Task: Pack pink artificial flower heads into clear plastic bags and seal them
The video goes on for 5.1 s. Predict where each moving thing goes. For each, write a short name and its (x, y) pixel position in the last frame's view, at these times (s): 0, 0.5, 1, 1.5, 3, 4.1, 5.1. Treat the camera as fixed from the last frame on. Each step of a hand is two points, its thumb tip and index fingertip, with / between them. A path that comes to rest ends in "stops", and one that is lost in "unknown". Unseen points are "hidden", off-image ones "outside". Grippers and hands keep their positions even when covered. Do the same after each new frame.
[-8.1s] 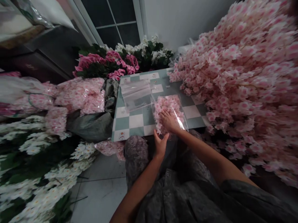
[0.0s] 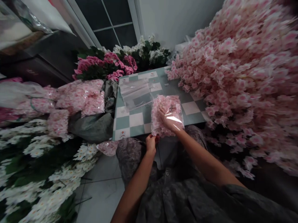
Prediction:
left hand: (158, 134)/(157, 134) (156, 134)/(158, 140) (156, 135)/(158, 140) (159, 135)/(159, 141) (159, 134)/(158, 131) (159, 129)/(156, 130) (165, 131)/(164, 134)

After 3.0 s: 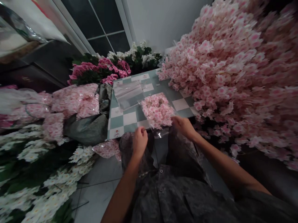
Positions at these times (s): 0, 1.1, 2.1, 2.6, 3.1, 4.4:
left hand: (150, 129)/(149, 127) (151, 126)/(148, 127) (156, 127)/(155, 130) (152, 128)/(151, 132) (146, 127)/(149, 133) (152, 129)/(156, 124)

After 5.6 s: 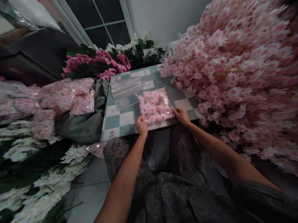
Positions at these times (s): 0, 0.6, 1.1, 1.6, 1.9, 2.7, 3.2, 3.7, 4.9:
left hand: (143, 116)/(146, 118) (142, 115)/(145, 118) (143, 116)/(143, 117) (143, 115)/(143, 117) (142, 115)/(143, 118) (156, 101)/(154, 96) (152, 104)/(149, 99) (152, 105)/(147, 100) (157, 123)/(159, 118)
right hand: (172, 109)/(173, 114) (171, 109)/(172, 109) (170, 109)/(172, 111) (172, 109)/(173, 111) (174, 109)/(173, 110) (155, 103)/(154, 96) (154, 104)/(155, 99) (154, 105)/(154, 99) (169, 114)/(168, 109)

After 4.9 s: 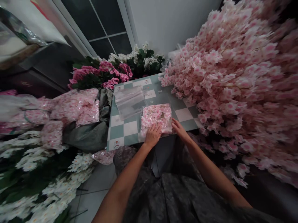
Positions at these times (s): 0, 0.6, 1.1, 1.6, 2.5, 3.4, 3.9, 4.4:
clear plastic bag of pink flower heads: (156, 120) (155, 126) (158, 130) (157, 129) (157, 136) (102, 121) (67, 111) (67, 111)
left hand: (160, 133)/(162, 128) (133, 123)/(139, 122) (142, 127)/(137, 123) (152, 126)/(146, 119) (149, 135)/(148, 134) unknown
right hand: (171, 124)/(171, 119) (173, 126)/(170, 125) (176, 125)/(176, 121) (165, 127)/(165, 119) (172, 130)/(174, 122) (183, 129)/(179, 127) (205, 112)/(202, 113) (200, 98)/(197, 100)

